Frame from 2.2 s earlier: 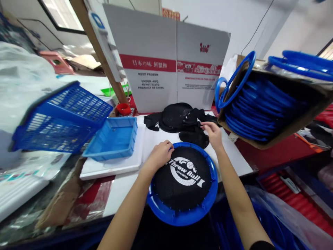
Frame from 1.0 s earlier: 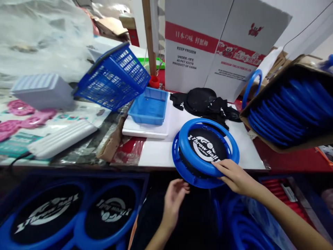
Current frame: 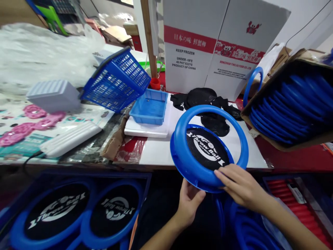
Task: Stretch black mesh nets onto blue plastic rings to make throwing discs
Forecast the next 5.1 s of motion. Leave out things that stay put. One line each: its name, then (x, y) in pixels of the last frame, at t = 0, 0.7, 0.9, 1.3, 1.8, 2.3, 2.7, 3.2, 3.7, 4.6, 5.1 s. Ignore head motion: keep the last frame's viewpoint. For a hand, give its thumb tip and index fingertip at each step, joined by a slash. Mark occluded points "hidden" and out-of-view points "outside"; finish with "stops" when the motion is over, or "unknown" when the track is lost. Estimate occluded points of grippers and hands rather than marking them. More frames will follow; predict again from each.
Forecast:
blue ring with black Throw Ball mesh: (202, 157) (205, 162) (201, 167) (203, 169) (203, 167) (203, 168) (204, 169) (205, 170) (205, 169) (200, 169) (199, 169)
smooth blue plastic cover ring: (210, 146) (209, 157) (205, 160) (203, 166) (203, 167) (201, 169) (203, 169) (204, 171) (203, 170) (197, 171) (195, 170)
left hand: (204, 188)/(198, 173) (214, 185)/(202, 158) (205, 188)/(198, 166) (204, 190)/(197, 164) (203, 188)/(196, 169) (201, 188)/(193, 161) (200, 188)/(193, 159) (202, 191)/(195, 162) (200, 191)/(196, 166) (193, 188)/(192, 168) (190, 187)/(191, 170)
right hand: (224, 181)/(215, 168) (252, 182)/(235, 163) (253, 188)/(239, 175) (251, 191)/(236, 177) (253, 197)/(239, 183) (251, 196)/(237, 183) (252, 199)/(236, 185) (254, 205)/(239, 189) (254, 205)/(238, 191) (248, 207)/(232, 190) (246, 205)/(230, 187)

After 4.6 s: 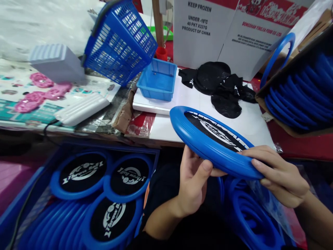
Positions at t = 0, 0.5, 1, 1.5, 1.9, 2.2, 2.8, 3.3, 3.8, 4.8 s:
blue ring with black Throw Ball mesh: (216, 142) (215, 142) (217, 144) (216, 146) (214, 147) (216, 147) (220, 143) (224, 144) (226, 146) (228, 145)
smooth blue plastic cover ring: (216, 140) (216, 140) (217, 142) (216, 144) (214, 146) (216, 146) (220, 141) (224, 141) (226, 143) (228, 144)
left hand: (210, 157)/(206, 142) (208, 156)/(205, 143) (210, 161)/(209, 147) (207, 166)/(202, 143) (198, 169)/(192, 148) (201, 170)/(200, 153) (210, 160)/(206, 141) (217, 157)/(210, 132) (221, 161)/(211, 133) (225, 162)/(212, 134)
right hand: (262, 181)/(252, 163) (260, 179)/(250, 160) (262, 180)/(251, 162) (257, 182)/(240, 166) (249, 183)/(232, 176) (252, 184)/(235, 174) (260, 176)/(247, 159) (271, 170)/(260, 152) (275, 170)/(260, 153) (284, 176)/(270, 159)

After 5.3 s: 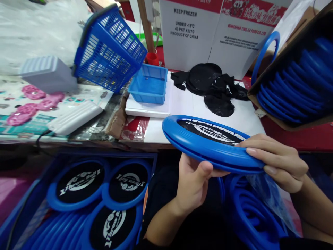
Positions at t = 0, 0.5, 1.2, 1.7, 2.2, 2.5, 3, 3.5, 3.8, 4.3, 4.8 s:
blue ring with black Throw Ball mesh: (212, 144) (213, 144) (207, 146) (197, 143) (194, 144) (192, 143) (193, 147) (200, 167) (200, 170) (186, 171) (206, 163)
smooth blue plastic cover ring: (212, 141) (214, 140) (207, 146) (197, 143) (194, 144) (192, 143) (193, 147) (200, 167) (200, 170) (186, 171) (206, 161)
left hand: (213, 160)/(203, 132) (215, 164)/(210, 152) (195, 159)/(193, 149) (192, 164)/(183, 160) (185, 168)/(179, 162) (185, 168)/(179, 159) (179, 170)/(174, 158) (178, 176)/(180, 167) (172, 176)/(183, 172) (164, 168)/(167, 167) (200, 172)/(208, 156)
right hand: (266, 167)/(249, 150) (268, 173)/(250, 156) (239, 181)/(220, 173) (219, 169)/(217, 157) (225, 155)/(219, 153) (223, 154)/(219, 152) (225, 150)/(222, 148) (226, 176)/(222, 154) (221, 175)/(214, 167) (226, 172)/(219, 160) (219, 172)/(214, 158)

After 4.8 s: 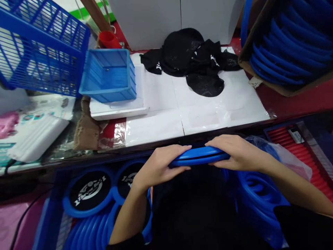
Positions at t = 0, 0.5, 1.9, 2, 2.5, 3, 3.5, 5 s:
blue ring with black Throw Ball mesh: (195, 156) (194, 159) (196, 162) (196, 161) (197, 162) (190, 161) (189, 162) (185, 161)
smooth blue plastic cover ring: (195, 153) (194, 157) (196, 160) (196, 160) (197, 160) (190, 160) (189, 162) (185, 160)
left hand: (189, 168)/(195, 149) (175, 170)/(180, 150) (186, 170)/(190, 154) (182, 170)/(186, 156) (184, 177)/(191, 156) (171, 172)/(177, 158) (172, 182)/(175, 160) (167, 172)/(169, 157)
right hand: (211, 162)/(204, 149) (218, 165)/(210, 150) (208, 168)/(200, 153) (211, 169)/(203, 150) (215, 172)/(208, 155) (206, 172)/(201, 154) (210, 171)/(202, 155) (205, 171)/(200, 152)

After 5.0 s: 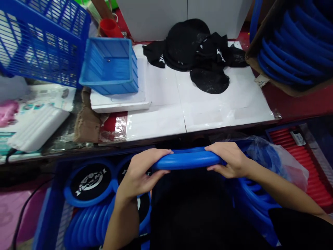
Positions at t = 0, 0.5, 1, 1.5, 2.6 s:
blue ring with black Throw Ball mesh: (187, 159) (182, 142) (187, 155) (177, 164) (189, 163)
smooth blue plastic cover ring: (187, 158) (182, 142) (187, 153) (177, 164) (189, 163)
left hand: (168, 170)/(171, 154) (136, 131)/(146, 130) (168, 143)/(169, 148) (156, 198)/(169, 160) (127, 156)/(162, 157)
right hand: (207, 171)/(202, 151) (218, 132)/(209, 128) (200, 162)/(193, 144) (202, 178)/(197, 158) (222, 172)/(217, 153)

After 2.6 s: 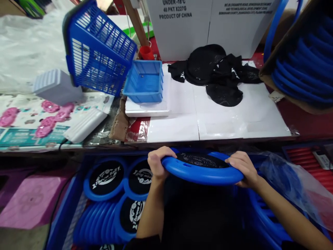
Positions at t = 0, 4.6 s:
left hand: (153, 153)/(177, 159) (210, 171)/(209, 157)
right hand: (233, 182)/(229, 161) (286, 188)/(277, 190)

